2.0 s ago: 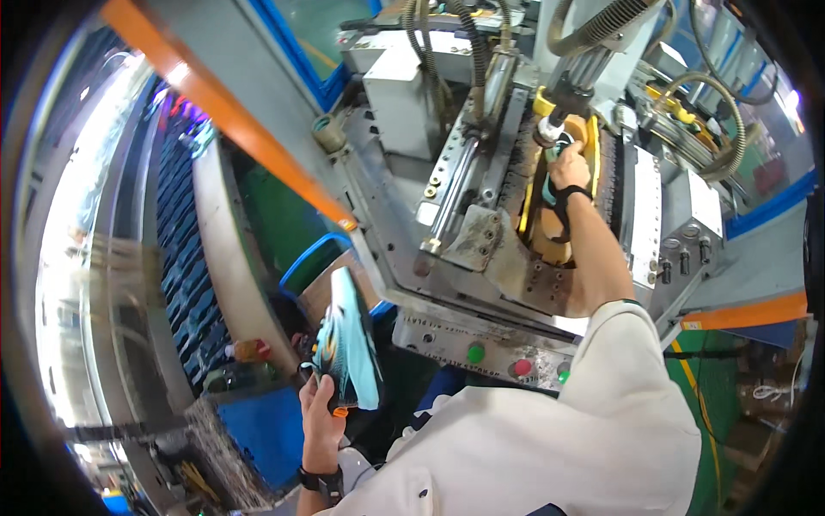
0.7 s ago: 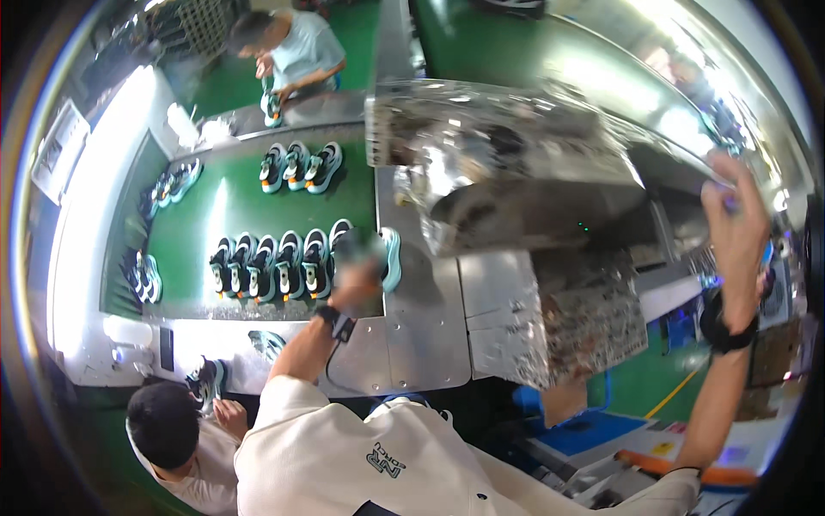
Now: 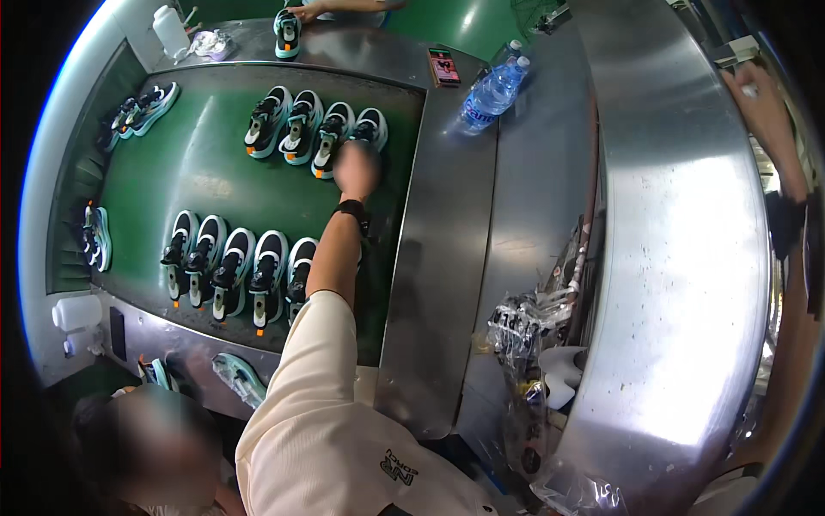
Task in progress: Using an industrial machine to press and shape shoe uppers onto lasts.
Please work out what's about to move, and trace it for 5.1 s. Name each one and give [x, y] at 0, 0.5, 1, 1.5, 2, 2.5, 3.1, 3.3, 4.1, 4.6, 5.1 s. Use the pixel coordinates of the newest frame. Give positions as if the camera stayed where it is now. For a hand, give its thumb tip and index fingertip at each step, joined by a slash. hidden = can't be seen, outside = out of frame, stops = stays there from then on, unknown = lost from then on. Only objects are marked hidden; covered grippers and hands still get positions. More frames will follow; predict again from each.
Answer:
black and turquoise sneaker: [365, 139] [351, 160] stops
black and turquoise sneaker: outside outside outside outside outside outside outside outside [388, 422] [384, 198] hidden
black and turquoise sneaker: hidden [787, 217] hidden outside outside outside outside outside stops
left hand: [371, 155]/[354, 147] [405, 320]/[405, 301] outside outside outside outside outside outside [381, 405]/[378, 403] [368, 206]/[363, 194] [429, 444]/[427, 448]
right hand: [729, 82]/[737, 71] [801, 244]/[802, 228] outside outside outside outside outside outside [545, 507]/[554, 503] [589, 458]/[593, 455] [589, 461]/[595, 457]

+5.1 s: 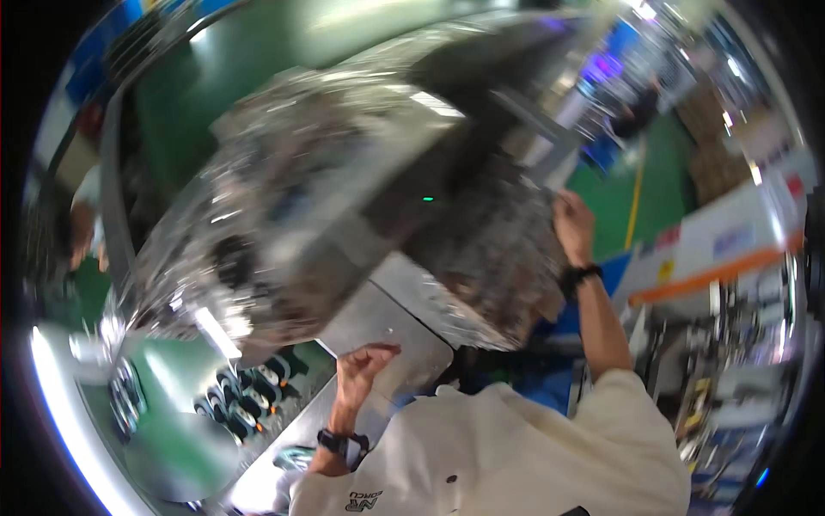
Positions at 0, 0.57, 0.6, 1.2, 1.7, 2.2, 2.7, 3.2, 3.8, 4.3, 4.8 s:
bottle of amber drink: [535, 226] [535, 226] [535, 226] [579, 224] [625, 222] [647, 269] [638, 271] [620, 282] [616, 291] [745, 315] hidden
small white bottle cap: hidden hidden hidden hidden [630, 195] [605, 261] [595, 259] [590, 264] [594, 262] [469, 233] [459, 231]
left hand: [388, 352]/[392, 356] [523, 323]/[518, 298] [518, 321]/[512, 297] [535, 312]/[518, 284] [597, 282]/[592, 256] [635, 274]/[650, 240] [632, 277]/[634, 239] [611, 276]/[597, 262] [604, 290]/[608, 261] [490, 242]/[481, 229] [477, 240]/[467, 229]
right hand: [560, 200]/[562, 192] [546, 247]/[555, 228] [539, 247]/[549, 225] [502, 215]/[506, 198] [607, 229]/[611, 201] [594, 301]/[590, 246] [579, 294]/[596, 250] [576, 303]/[591, 261] [564, 312]/[583, 268] [696, 328]/[730, 278] [756, 343]/[773, 317]

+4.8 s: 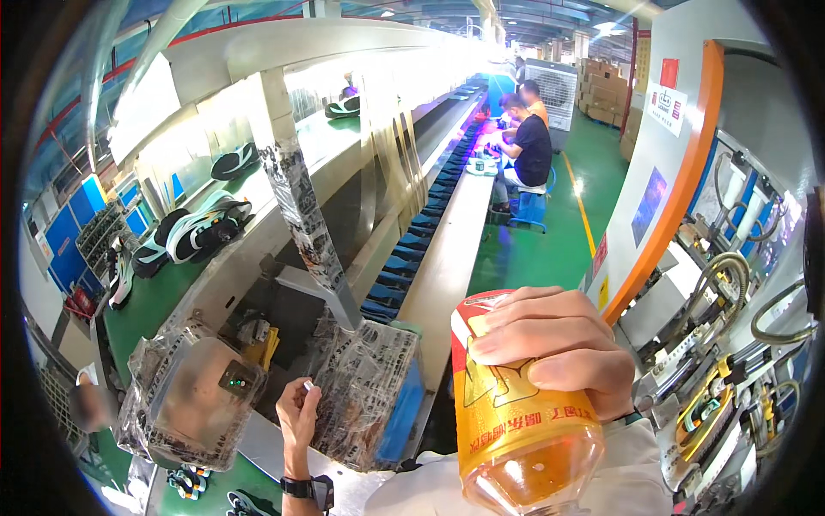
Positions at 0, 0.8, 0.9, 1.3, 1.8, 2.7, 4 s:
bottle of amber drink: [522, 406] [579, 372] [585, 370] [607, 376] [624, 378] [654, 388] [681, 388]
right hand: [501, 424]/[524, 365] [535, 385]/[594, 336] [533, 385]/[603, 336] [546, 389]/[632, 337] [560, 395]/[657, 344] [585, 390]/[699, 347] [605, 404]/[732, 350]

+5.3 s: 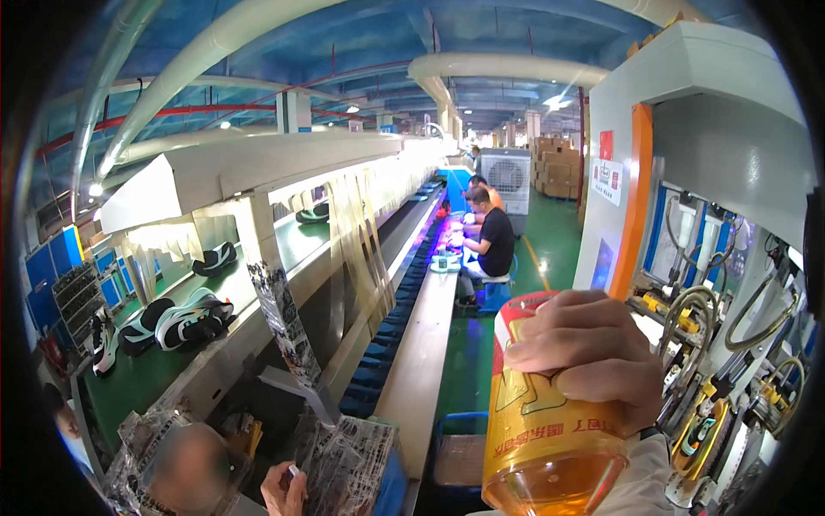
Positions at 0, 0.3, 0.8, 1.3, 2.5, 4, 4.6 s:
bottle of amber drink: [556, 410] [496, 444] [458, 423] [462, 412] hidden [425, 429] [402, 429]
small white bottle cap: [293, 471] [311, 470] [436, 421] [444, 404] hidden [416, 421] [396, 423]
left hand: [298, 474]/[293, 464] [328, 480]/[306, 454] [445, 436]/[437, 405] [450, 418]/[450, 391] [463, 399]/[451, 368] [383, 475]/[345, 440] [376, 497]/[333, 474]
right hand: [520, 435]/[555, 380] [485, 451]/[480, 407] [453, 452]/[453, 409] [461, 443]/[454, 402] unknown

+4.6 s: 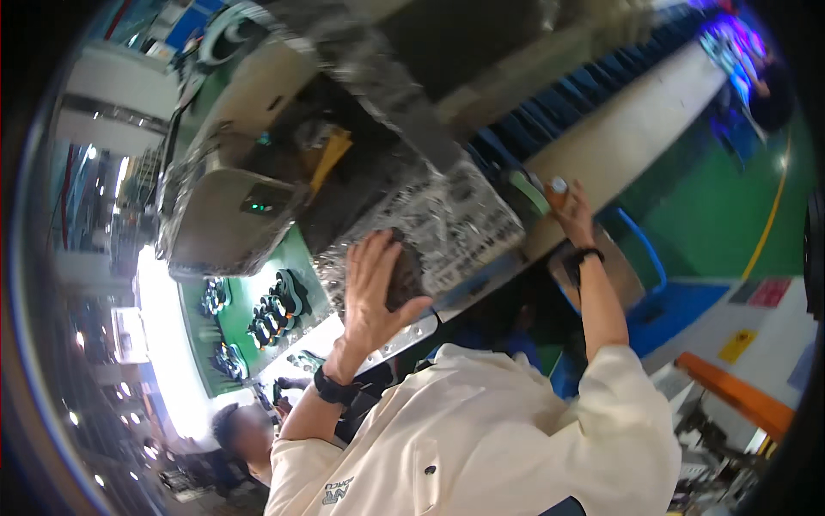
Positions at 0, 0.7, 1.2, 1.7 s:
black and turquoise sneaker: [232, 31] [232, 31] [190, 47] outside
left hand: [431, 302]/[401, 245] [427, 316]/[434, 262] [400, 310]/[407, 257] [407, 489]/[502, 454]
right hand: [555, 212]/[576, 185] [212, 49]/[190, 33] [193, 54]/[171, 23] outside

